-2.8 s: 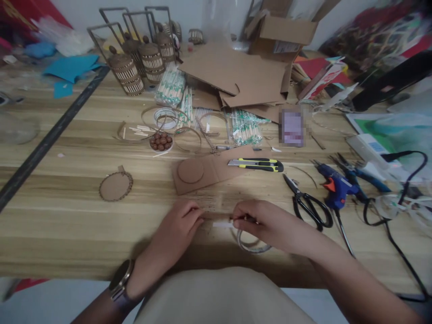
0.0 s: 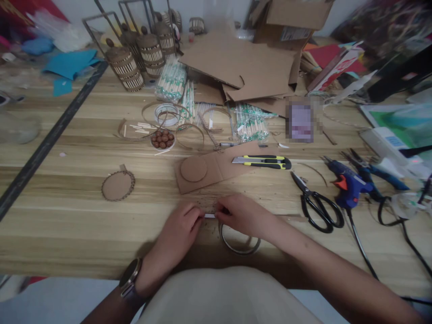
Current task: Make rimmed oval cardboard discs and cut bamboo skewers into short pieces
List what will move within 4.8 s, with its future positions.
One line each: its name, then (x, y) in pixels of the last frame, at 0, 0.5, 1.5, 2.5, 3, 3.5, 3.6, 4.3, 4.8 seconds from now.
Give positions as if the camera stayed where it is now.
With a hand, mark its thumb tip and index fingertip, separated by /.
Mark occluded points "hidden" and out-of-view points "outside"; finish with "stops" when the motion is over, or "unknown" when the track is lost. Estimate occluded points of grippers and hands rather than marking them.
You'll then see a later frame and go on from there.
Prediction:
thin roll of double-sided tape: (240, 237) (240, 237) (278, 227) (286, 232) (285, 233) (285, 233) (285, 233) (258, 233) (256, 236)
long narrow cardboard strip: (248, 216) (249, 216) (251, 215) (253, 214) (253, 214) (253, 214) (252, 214) (230, 217) (230, 217)
left hand: (200, 214)/(204, 220) (202, 217)/(203, 221) (208, 217)/(211, 220) (204, 218)/(215, 217) (204, 218)/(212, 218) (246, 222)/(245, 221) (240, 222)/(240, 222) (221, 220)/(221, 222) (228, 218)/(227, 223)
right hand: (219, 213)/(221, 221) (219, 213)/(221, 221) (256, 213)/(260, 220) (262, 211)/(262, 217) (260, 211)/(262, 215) (260, 211)/(261, 215) (260, 211)/(261, 215) (238, 212)/(237, 217) (237, 212)/(239, 223)

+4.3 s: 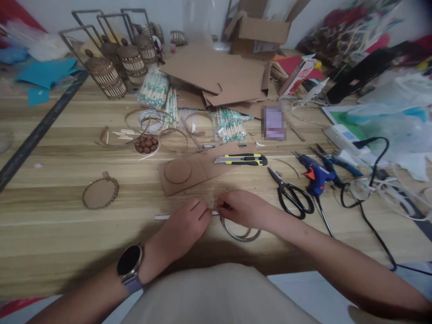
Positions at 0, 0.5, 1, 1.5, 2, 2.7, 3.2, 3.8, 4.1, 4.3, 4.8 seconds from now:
thin roll of double-sided tape: (240, 226) (238, 227) (263, 227) (276, 232) (278, 233) (276, 233) (275, 233) (282, 233) (283, 232) (279, 225) hidden
long narrow cardboard strip: (214, 213) (214, 214) (215, 215) (223, 213) (223, 213) (200, 216) (198, 216) (200, 216) (197, 218) (244, 214) (186, 214)
left hand: (205, 217)/(206, 219) (211, 215)/(212, 220) (210, 216)/(210, 223) (211, 216)/(218, 216) (210, 217)/(217, 215) (238, 221)/(235, 223) (237, 220)/(235, 223) (239, 219)/(236, 223) (236, 214)/(240, 218) (233, 213)/(240, 221) (237, 213)/(232, 226)
right hand: (221, 208)/(221, 214) (221, 208)/(223, 218) (243, 214)/(250, 223) (250, 213)/(259, 221) (251, 214)/(257, 220) (250, 213)/(253, 219) (249, 213)/(250, 219) (257, 215)/(264, 227) (258, 215)/(258, 223) (257, 217)/(255, 221) (252, 213)/(248, 217)

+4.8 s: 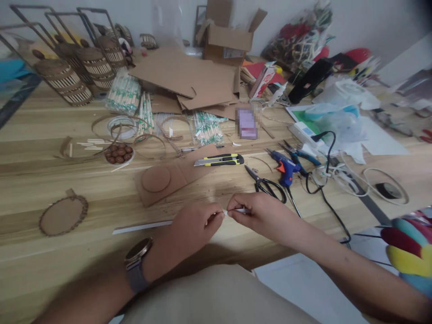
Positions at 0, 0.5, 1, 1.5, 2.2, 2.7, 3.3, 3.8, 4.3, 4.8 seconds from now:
thin roll of double-sided tape: hidden hidden hidden hidden (215, 225) (215, 234) (273, 149) (260, 154) stops
long narrow cardboard strip: (167, 223) (163, 218) (156, 218) (78, 246) (142, 222) (150, 219) (146, 215) (148, 219) (161, 216) (192, 204)
left hand: (218, 214)/(215, 228) (208, 215)/(211, 226) (204, 209)/(210, 218) (154, 182)/(162, 193) (195, 226)/(199, 240) (199, 237)/(201, 250) (190, 214)/(203, 208) (190, 214)/(199, 219) (176, 214)/(187, 217) (168, 218)/(179, 219)
right hand: (233, 212)/(229, 217) (226, 212)/(223, 216) (224, 214)/(217, 215) (235, 213)/(232, 213) (228, 226)/(225, 222) (219, 233)/(208, 220) (260, 156)/(257, 150) (224, 186)/(222, 180) (217, 204)/(219, 210) (250, 187)/(249, 175)

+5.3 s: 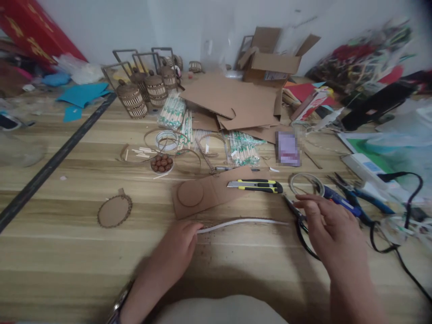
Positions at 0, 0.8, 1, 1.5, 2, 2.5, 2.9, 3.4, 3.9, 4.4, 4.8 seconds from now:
long narrow cardboard strip: (216, 227) (259, 246) (259, 246) (261, 245) (261, 251) (262, 247) (263, 246) (265, 247) (265, 248) (280, 261) (269, 243)
left hand: (193, 232)/(204, 227) (207, 235)/(214, 220) (213, 239)/(214, 242) (212, 242)/(209, 246) (213, 242)/(212, 248) (215, 244)/(213, 247) (215, 245)/(215, 250) (215, 247)/(216, 253) (212, 248)/(211, 252) (212, 248)/(214, 254) (212, 249)/(214, 256)
right hand: (303, 203)/(292, 208) (224, 234)/(223, 240) (224, 235)/(222, 240) (222, 239)/(220, 244) (224, 238)/(224, 246) (225, 239)/(225, 247) (225, 240)/(225, 248) (227, 242)/(227, 250) (226, 241)/(223, 242) (223, 244)/(219, 251) (224, 246)/(218, 253)

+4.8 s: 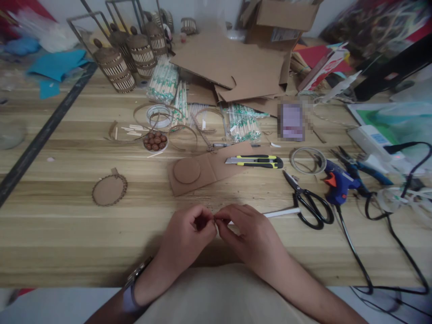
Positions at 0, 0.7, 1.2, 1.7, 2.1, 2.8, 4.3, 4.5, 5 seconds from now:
long narrow cardboard strip: (267, 214) (263, 213) (257, 206) (256, 206) (254, 206) (252, 206) (251, 205) (252, 204) (257, 211)

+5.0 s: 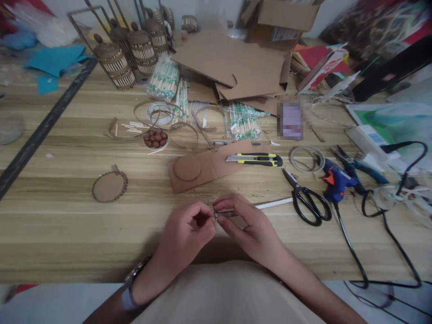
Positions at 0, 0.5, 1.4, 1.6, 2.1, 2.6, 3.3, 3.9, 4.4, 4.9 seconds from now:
long narrow cardboard strip: (258, 207) (263, 228) (285, 243) (284, 239) (285, 237) (284, 236) (256, 210) (246, 197) stops
right hand: (220, 215)/(214, 214) (219, 215)/(213, 216) (221, 217)/(214, 217) (221, 218)/(214, 216) (223, 220)/(215, 218) (222, 222)/(214, 221) (221, 222)/(212, 225) stops

